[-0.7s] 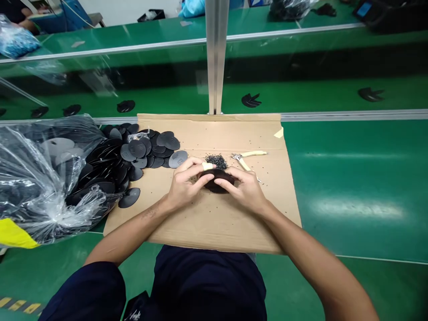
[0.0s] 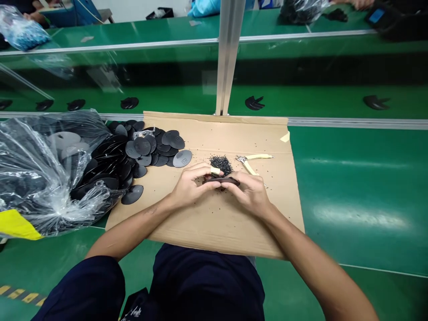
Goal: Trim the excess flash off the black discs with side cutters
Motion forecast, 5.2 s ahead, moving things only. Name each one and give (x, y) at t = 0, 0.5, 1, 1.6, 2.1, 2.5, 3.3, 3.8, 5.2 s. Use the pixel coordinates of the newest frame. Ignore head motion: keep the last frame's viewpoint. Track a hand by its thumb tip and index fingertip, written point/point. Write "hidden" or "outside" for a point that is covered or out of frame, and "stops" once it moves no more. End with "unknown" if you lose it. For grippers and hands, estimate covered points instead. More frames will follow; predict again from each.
black oval disc stack: (221, 181) (217, 185) (218, 182) (218, 181) (208, 176) (208, 177) (207, 176) (207, 176) (209, 167)
yellow-handled side cutters: (249, 162) (249, 162) (249, 162) (249, 162) (248, 159) (240, 170) (234, 176) (232, 176) (225, 180)
left hand: (221, 181)/(223, 172) (219, 187)/(225, 177) (216, 184)/(224, 173) (220, 185)/(224, 176) (214, 175)/(219, 169) (215, 176)/(218, 171) (214, 178)/(218, 171) (213, 178)/(217, 170) (211, 168)/(209, 160)
right hand: (221, 181)/(221, 183) (222, 183)/(216, 185) (220, 184)/(215, 182) (221, 184)/(216, 184) (241, 170)/(246, 152) (235, 171)/(231, 161) (229, 182)/(224, 168) (226, 180)/(221, 172) (221, 186)/(217, 171)

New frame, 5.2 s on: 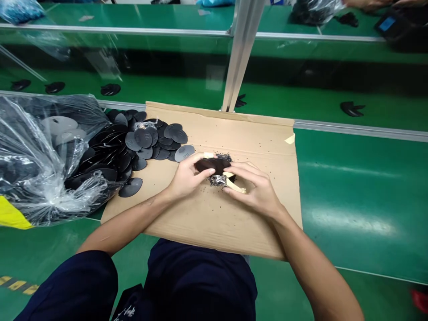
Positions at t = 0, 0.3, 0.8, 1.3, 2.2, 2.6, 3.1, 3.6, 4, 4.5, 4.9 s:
black oval disc stack: (213, 166) (213, 165) (213, 176) (217, 177) (216, 182) (221, 187) (221, 196) (221, 183) (223, 179) (219, 182) (191, 95)
yellow-handled side cutters: (229, 181) (240, 175) (238, 177) (239, 177) (257, 164) stops
left hand: (216, 167)/(213, 159) (207, 163)/(213, 160) (217, 177)/(220, 170) (222, 180)/(222, 171) (222, 183)/(221, 179) (220, 185)/(223, 182) (223, 194)/(223, 192) (224, 187)/(224, 177) (222, 177)/(216, 169) (220, 176)/(216, 179) (186, 92)/(188, 92)
right hand: (224, 187)/(221, 170) (231, 180)/(230, 163) (233, 177)/(229, 167) (236, 174)/(234, 168) (226, 186)/(221, 173) (230, 180)/(226, 178) (225, 190)/(226, 187) (227, 183)/(227, 180) (226, 177)/(231, 184) (230, 179)/(223, 182) (236, 171)/(235, 171)

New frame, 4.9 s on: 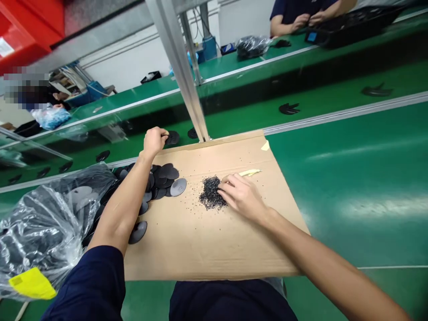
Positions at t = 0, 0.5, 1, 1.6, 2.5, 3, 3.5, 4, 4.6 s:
black oval disc stack: (171, 138) (157, 147) stops
black layered disc assembly: (193, 133) (192, 139) (173, 134) (215, 194) (206, 195) (206, 194) (208, 194) (204, 198) (206, 202)
single dark grey oval disc: (178, 187) (178, 187) (178, 187) (179, 184) (199, 193) (198, 189) (195, 188) (206, 199) (207, 202)
left hand: (166, 138)/(168, 137) (199, 131)/(196, 129) (179, 128)/(178, 127) (178, 186)/(178, 179) (193, 187)/(195, 187) (195, 188)/(192, 178) (192, 189)/(195, 188) (192, 195)/(203, 192) (199, 198)/(209, 193)
right hand: (219, 189)/(219, 189) (220, 189)/(221, 191) (219, 186)/(214, 175) (210, 196)/(212, 191) (205, 199)/(210, 197) (222, 193)/(204, 194) (219, 194)/(213, 198) (219, 196)/(211, 200) (217, 197)/(211, 200)

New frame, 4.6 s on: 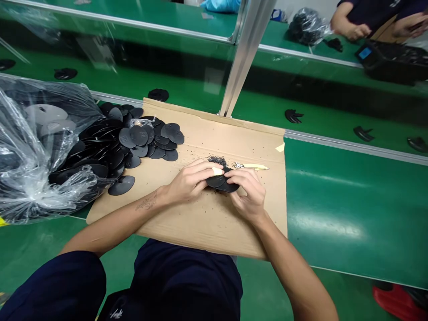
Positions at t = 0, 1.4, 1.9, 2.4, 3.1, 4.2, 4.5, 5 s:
black layered disc assembly: (223, 183) (220, 177) (222, 180) (222, 179) (221, 179) (222, 174) (219, 183) (218, 184)
single dark grey oval disc: (215, 181) hidden hidden hidden hidden (213, 170) hidden hidden
left hand: (210, 174)/(224, 174) (219, 182)/(218, 175) (219, 185)/(217, 180) (218, 183)/(221, 173) (217, 184)/(222, 173) (218, 173)/(219, 166) (216, 179)/(223, 164) (216, 177)/(221, 166)
right hand: (230, 180)/(225, 182) (223, 178)/(225, 177) (216, 185)/(219, 180) (218, 182)/(219, 176) (216, 185)/(219, 177) (236, 169)/(227, 160) (224, 172)/(216, 173) (216, 183)/(216, 175)

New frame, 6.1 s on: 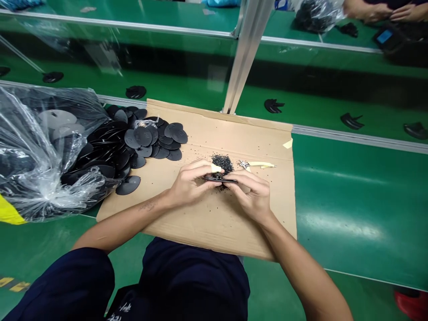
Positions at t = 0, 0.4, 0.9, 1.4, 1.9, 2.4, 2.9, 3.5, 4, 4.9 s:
yellow-handled side cutters: (252, 167) (252, 167) (252, 167) (251, 168) (241, 176) (238, 179) (239, 180) (241, 177) (233, 191) (241, 181)
black layered disc assembly: (220, 179) (217, 184) (217, 184) (211, 176) (212, 175) (211, 178) (211, 179) (214, 174) (217, 179) (218, 179)
left hand: (222, 183)/(226, 171) (223, 188)/(227, 177) (224, 190)/(227, 178) (216, 175)/(223, 168) (219, 179)/(223, 170) (219, 181)/(222, 172) (219, 181)/(222, 173) (216, 174)/(217, 167) (211, 175)/(222, 174) (211, 176)/(218, 171)
right hand: (226, 181)/(220, 178) (225, 184)/(217, 180) (224, 185)/(217, 182) (246, 175)/(250, 161) (233, 180)/(231, 167) (232, 182)/(229, 171) (232, 181)/(229, 172) (229, 179)/(232, 168) (226, 186)/(222, 181) (238, 174)/(231, 170)

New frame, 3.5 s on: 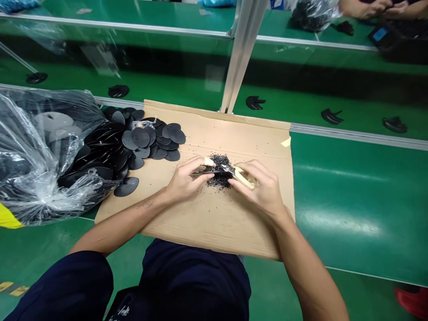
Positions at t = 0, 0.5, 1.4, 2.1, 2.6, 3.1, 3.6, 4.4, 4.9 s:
yellow-handled side cutters: (239, 175) (232, 189) (240, 179) (241, 179) (240, 180) (239, 174) (236, 184) (259, 163) (256, 166)
black layered disc assembly: (213, 173) (216, 177) (216, 177) (219, 177) (215, 179) (220, 176) (217, 176) (187, 88) (179, 95)
left hand: (215, 173)/(216, 165) (210, 174)/(220, 172) (210, 174)/(217, 170) (212, 176)/(217, 170) (210, 176)/(218, 173) (207, 172)/(220, 171) (212, 174)/(221, 168) (185, 87)/(184, 88) (236, 86)/(233, 91)
right hand: (228, 178)/(231, 166) (225, 185)/(221, 180) (237, 173)/(230, 169) (239, 171)/(233, 168) (237, 174)/(230, 172) (238, 168)/(233, 163) (233, 176)/(228, 174) (247, 164)/(251, 158) (242, 167)/(248, 160)

